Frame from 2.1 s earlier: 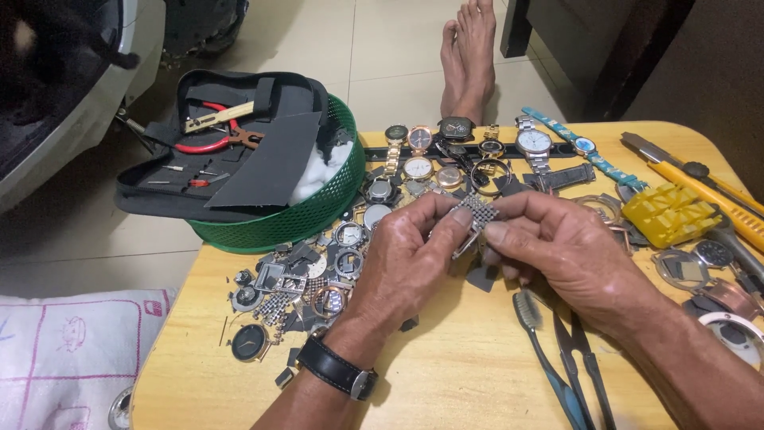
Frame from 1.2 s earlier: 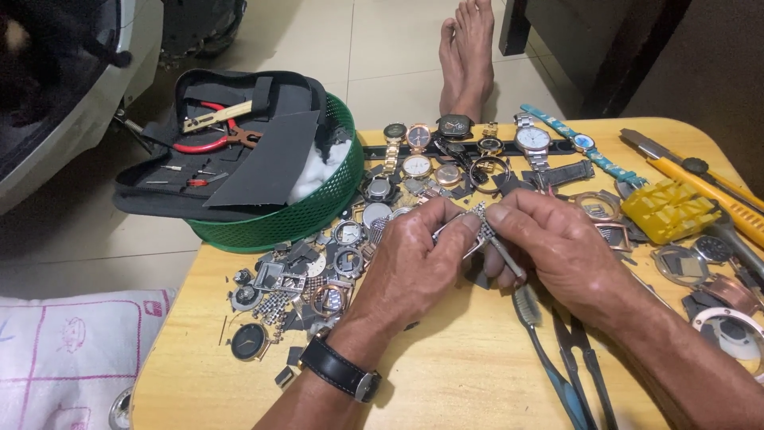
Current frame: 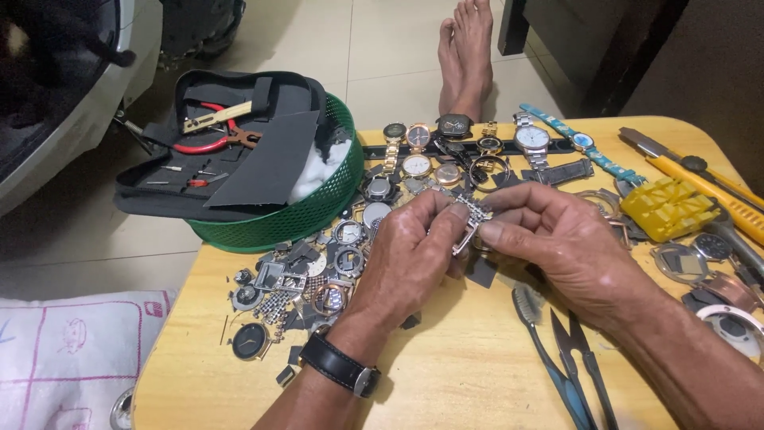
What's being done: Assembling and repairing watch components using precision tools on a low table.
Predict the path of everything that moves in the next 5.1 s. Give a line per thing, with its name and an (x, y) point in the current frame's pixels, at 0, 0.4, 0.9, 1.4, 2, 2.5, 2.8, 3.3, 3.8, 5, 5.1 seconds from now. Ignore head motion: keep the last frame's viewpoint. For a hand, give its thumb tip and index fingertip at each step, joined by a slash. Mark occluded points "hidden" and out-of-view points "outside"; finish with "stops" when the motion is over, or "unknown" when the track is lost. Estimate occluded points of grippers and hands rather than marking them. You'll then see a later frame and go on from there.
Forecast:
rectangular silver watch case with mesh band: (469, 225) (463, 223) (459, 218) (459, 231) (461, 227) (466, 231) (462, 225) (455, 221) stops
left hand: (460, 213)/(464, 234) (456, 206)/(466, 224) (451, 206)/(465, 221) (455, 202)/(456, 234) (452, 201)/(458, 232) (461, 209)/(457, 240) (454, 203)/(458, 232) (444, 198)/(455, 223) (442, 193)/(446, 229) stops
right hand: (494, 232)/(484, 200) (505, 227)/(487, 203) (504, 220)/(486, 195) (512, 213)/(496, 195) (506, 216)/(497, 189) (504, 218)/(496, 194) (502, 222)/(495, 192) (504, 220)/(496, 202) (495, 219)/(486, 227) (503, 211)/(493, 217) (501, 212)/(494, 223)

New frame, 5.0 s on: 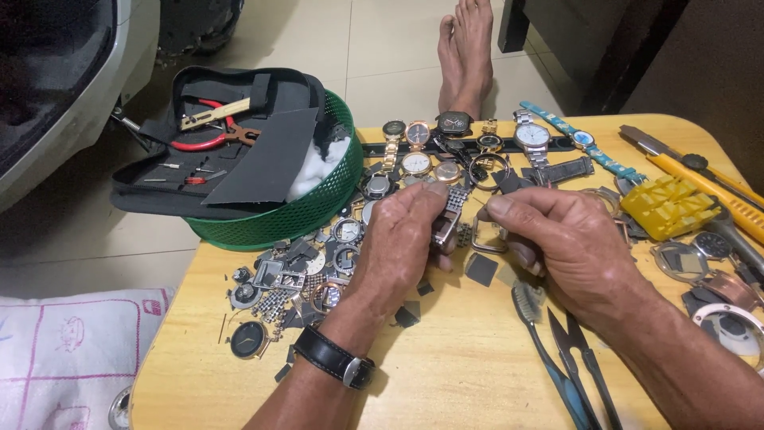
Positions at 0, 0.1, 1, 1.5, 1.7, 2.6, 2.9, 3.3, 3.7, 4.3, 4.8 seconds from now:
rectangular silver watch case with mesh band: (450, 217) (451, 217) (454, 219) (453, 219) (453, 221) (452, 221) (453, 228) (470, 234) (445, 227) stops
small metal pin tool: (480, 201) (480, 202) (479, 205) (480, 207) (481, 206) (486, 203) (488, 202) (519, 185) (507, 192) (495, 198) (495, 200)
left hand: (440, 186)/(447, 223) (442, 187)/(447, 226) (445, 187)/(452, 225) (444, 186)/(451, 226) (444, 189)/(451, 229) (440, 200)/(455, 180) (453, 212)/(453, 193) (458, 219)/(463, 195) (437, 196)/(456, 183) stops
right hand: (502, 210)/(492, 216) (500, 211)/(493, 222) (498, 214)/(491, 219) (497, 217)/(495, 227) (496, 217)/(492, 229) (499, 212)/(491, 214) (510, 208)/(497, 200) (527, 187)/(512, 187) (510, 196)/(495, 197) (498, 205)/(479, 198) (498, 206)/(479, 200)

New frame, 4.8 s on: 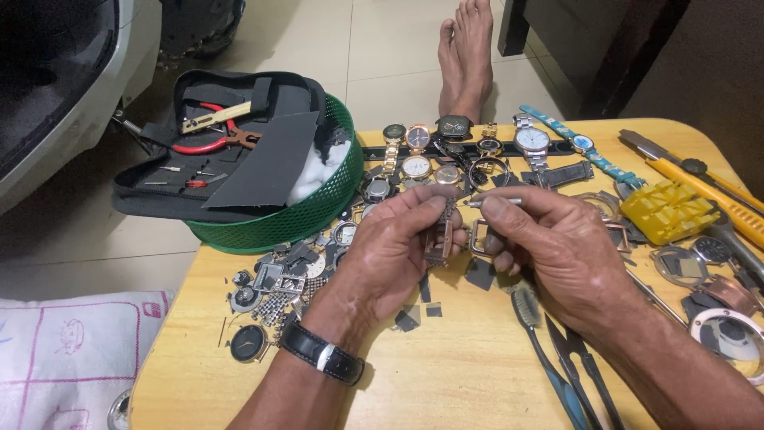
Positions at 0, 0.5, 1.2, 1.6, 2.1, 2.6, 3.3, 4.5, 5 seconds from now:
rectangular silver watch case with mesh band: (442, 232) (445, 232) (450, 230) (458, 233) (462, 233) (464, 234) (463, 238) (465, 244) (459, 235)
small metal pin tool: (494, 202) (498, 203) (501, 201) (504, 205) (511, 206) (513, 205) (513, 204) (513, 210) (483, 214)
left hand: (437, 201)/(454, 189) (443, 202)/(455, 188) (446, 200)/(455, 188) (451, 209)/(454, 195) (461, 207)/(465, 194) (463, 212)/(465, 195) (461, 206)/(460, 193) (464, 215)/(463, 208) (446, 208)/(456, 187)

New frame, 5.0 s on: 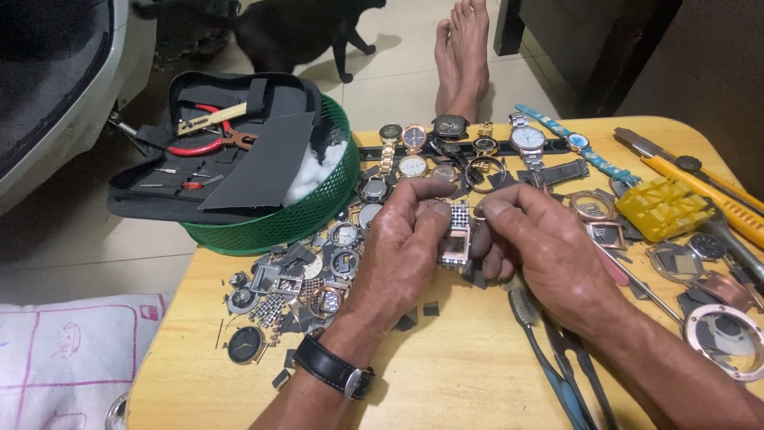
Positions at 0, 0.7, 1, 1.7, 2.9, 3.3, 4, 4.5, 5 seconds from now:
rectangular silver watch case with mesh band: (456, 236) (452, 235) (454, 237) (453, 241) (451, 236) (451, 239) (459, 240) (467, 229) (475, 231)
small metal pin tool: (480, 215) (478, 218) (478, 219) hidden hidden hidden (479, 216) (510, 196) (498, 212)
left hand: (442, 209)/(452, 188) (441, 207)/(449, 185) (441, 208)/(450, 185) (447, 212)/(448, 189) (437, 208)/(444, 175) (439, 209)/(444, 175) (455, 220)/(462, 195) (467, 237)/(464, 209) (473, 242)/(470, 235)
right hand: (497, 207)/(478, 217) (494, 206)/(481, 218) (494, 207)/(481, 218) (494, 215)/(484, 212) (492, 210)/(482, 220) (491, 212)/(483, 221) (495, 206)/(481, 218) (515, 207)/(499, 183) (506, 199)/(502, 211)

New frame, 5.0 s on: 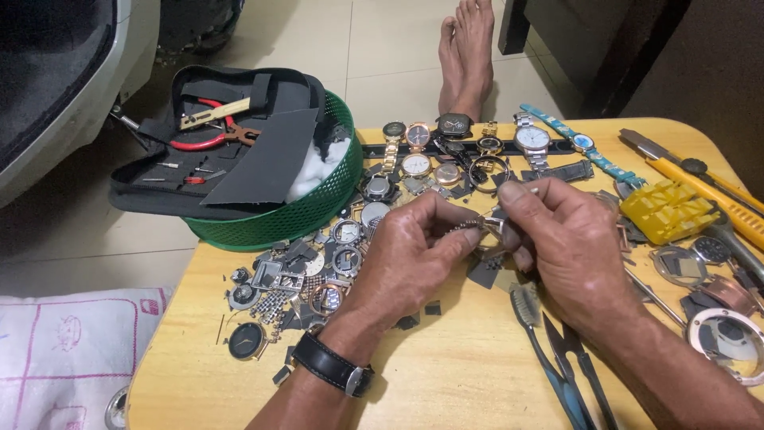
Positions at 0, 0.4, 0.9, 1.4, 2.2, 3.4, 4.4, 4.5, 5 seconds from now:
rectangular silver watch case with mesh band: (477, 228) (481, 227) (481, 225) (482, 227) (481, 225) (474, 226) (491, 214) (486, 213) (449, 192)
small metal pin tool: (501, 210) (507, 207) (505, 206) (506, 205) (509, 203) (538, 191) (508, 206) (503, 205) (497, 203)
left hand: (475, 240)/(472, 233) (475, 241)/(471, 233) (476, 240)/(472, 232) (477, 239)/(473, 233) (471, 236)/(470, 226) (455, 208)/(457, 201) (462, 221)/(463, 190) (458, 219)/(456, 186) (419, 186)/(418, 162)
right hand: (509, 197)/(505, 209) (501, 201)/(498, 215) (501, 201)/(497, 214) (500, 200)/(497, 211) (505, 196)/(500, 209) (535, 187)/(531, 190) (525, 228)/(511, 221) (539, 232)/(537, 228) (497, 256)/(499, 253)

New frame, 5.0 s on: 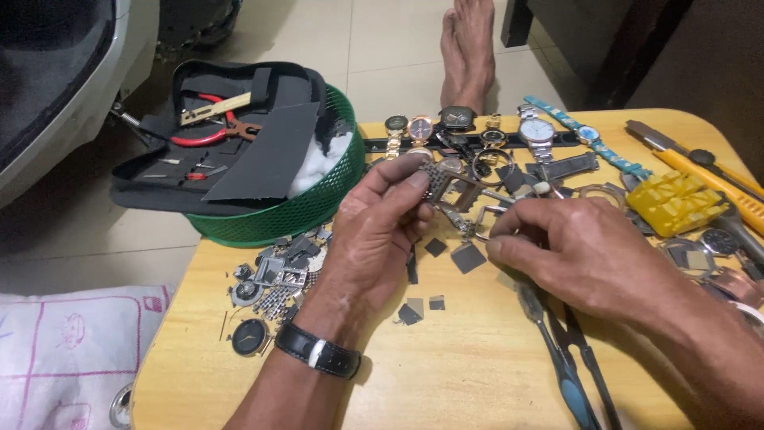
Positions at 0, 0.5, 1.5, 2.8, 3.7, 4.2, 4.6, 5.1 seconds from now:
rectangular silver watch case with mesh band: (450, 189) (452, 187) (468, 226) (480, 221) (465, 210) stops
small dark sandpaper piece: hidden hidden (494, 220) (499, 193) (523, 163) (510, 240) (491, 198) (496, 202)
blue toothbrush: (556, 358) (580, 348) (577, 354) (577, 354) (624, 366) (630, 326) (633, 297) (633, 297)
black thread snips: (581, 355) (602, 342) (604, 362) (604, 362) (641, 340) (657, 330) (657, 297) (657, 297)
long thin metal rod tool: (657, 289) (657, 289) (657, 289) (657, 289) (672, 264) (633, 242) stops
left hand: (419, 183)/(419, 158) (422, 190)/(423, 163) (447, 202)/(458, 173) (475, 233)/(472, 175) (457, 215)/(458, 176) (449, 217)/(456, 177) (454, 216)/(463, 181) (464, 222)/(453, 180)
right hand: (499, 253)/(500, 250) (510, 265)/(522, 230) (508, 230)/(501, 197) (502, 206)/(508, 173) (522, 180)/(522, 158) (511, 263)/(508, 239) (496, 199)/(494, 175) (484, 223)/(494, 181)

